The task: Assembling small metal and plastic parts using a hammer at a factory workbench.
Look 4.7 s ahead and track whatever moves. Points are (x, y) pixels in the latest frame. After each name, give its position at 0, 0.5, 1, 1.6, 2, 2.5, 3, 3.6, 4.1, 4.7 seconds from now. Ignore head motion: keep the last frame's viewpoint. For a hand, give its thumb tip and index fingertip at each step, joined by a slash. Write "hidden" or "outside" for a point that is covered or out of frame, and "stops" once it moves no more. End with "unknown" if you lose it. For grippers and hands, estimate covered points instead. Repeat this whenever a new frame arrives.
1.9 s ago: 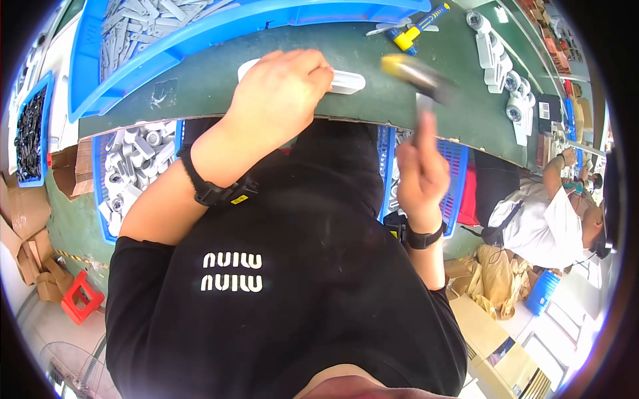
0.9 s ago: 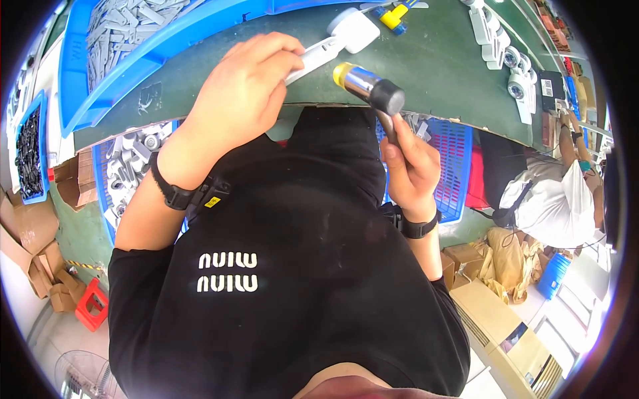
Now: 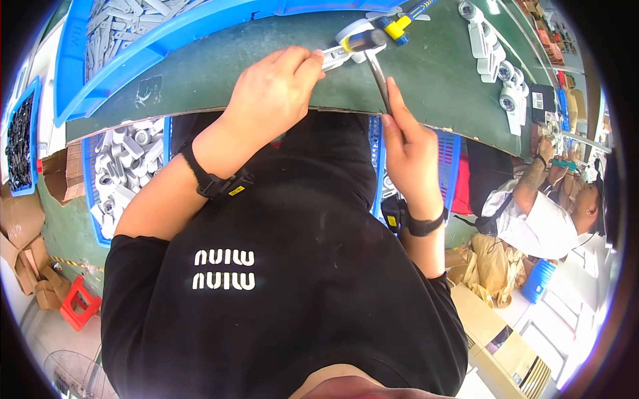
yellow and black tipped mallet: (374, 66) (459, 77) (392, 62) (433, 65) (438, 88) (408, 92) (377, 72) (398, 84) (422, 83) (415, 77)
white plastic handle with round head: (337, 54) (341, 54) (340, 54) (340, 55) (344, 55) (339, 57) (337, 53) (249, 66) (261, 73) (261, 73)
left hand: (316, 74)/(319, 59) (318, 74)/(320, 58) (317, 74)/(318, 61) (320, 75)/(310, 45) (323, 75)/(309, 42) (323, 74)/(305, 34) (323, 77)/(308, 47) (293, 63)/(276, 20) outside (146, 9)/outside
right hand: (393, 118)/(399, 80) (407, 121)/(421, 87) (397, 118)/(408, 83) (404, 127)/(415, 89) (394, 122)/(399, 88) (383, 135)/(391, 108) (403, 125)/(409, 92) (394, 121)/(400, 90) (400, 118)/(411, 88) (395, 117)/(401, 90)

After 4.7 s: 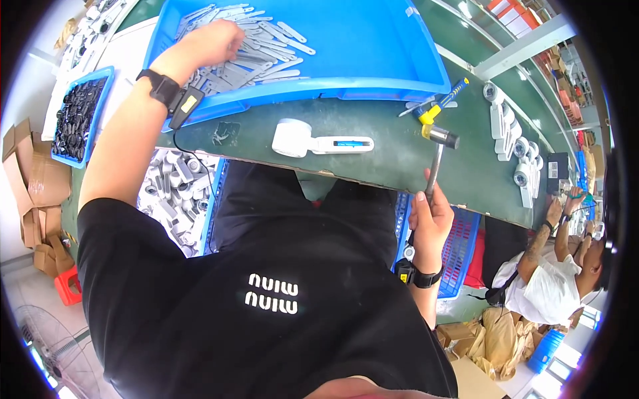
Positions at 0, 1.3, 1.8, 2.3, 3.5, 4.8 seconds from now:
yellow and black tipped mallet: (437, 160) (390, 95) (379, 98) (375, 97) (385, 153) (417, 144)
white plastic handle with round head: (318, 144) (326, 145) (332, 141) (331, 135) (331, 136) (371, 132)
flat grey insert strip: hidden (342, 143) (345, 139) (352, 137) (350, 139) (358, 128)
left hand: (226, 54)/(231, 46) (333, 153)/(325, 140) (335, 152)/(326, 141) (340, 148)/(338, 138) (339, 149)/(339, 143) (341, 138)/(352, 127)
right hand: (418, 193)/(425, 170) (366, 134)/(369, 140) (362, 132)/(367, 134) (360, 131)/(366, 133) (400, 190)/(399, 162) (416, 191)/(425, 162)

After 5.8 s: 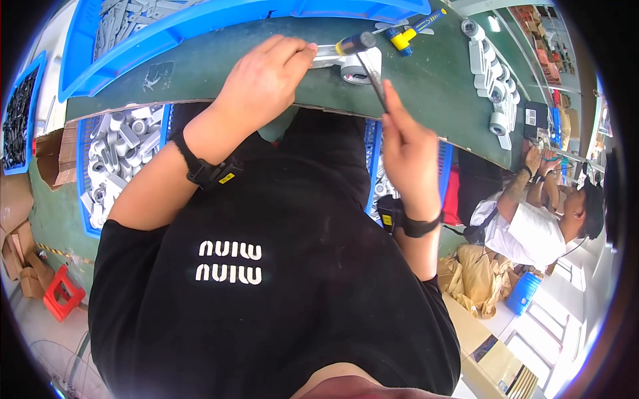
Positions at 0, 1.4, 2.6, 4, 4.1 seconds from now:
yellow and black tipped mallet: (369, 70) (335, 74) (373, 73) (347, 68) (327, 74)
flat grey insert strip: (319, 52) (294, 56) (322, 53) (305, 55) (298, 55)
left hand: (294, 64)/(311, 49) (309, 65)/(304, 36) (312, 64)/(312, 52) (313, 67)/(305, 21) (312, 65)/(304, 22)
right hand: (390, 120)/(387, 85) (365, 118)/(367, 81) (388, 124)/(393, 92) (355, 119)/(356, 83) (355, 118)/(355, 82)

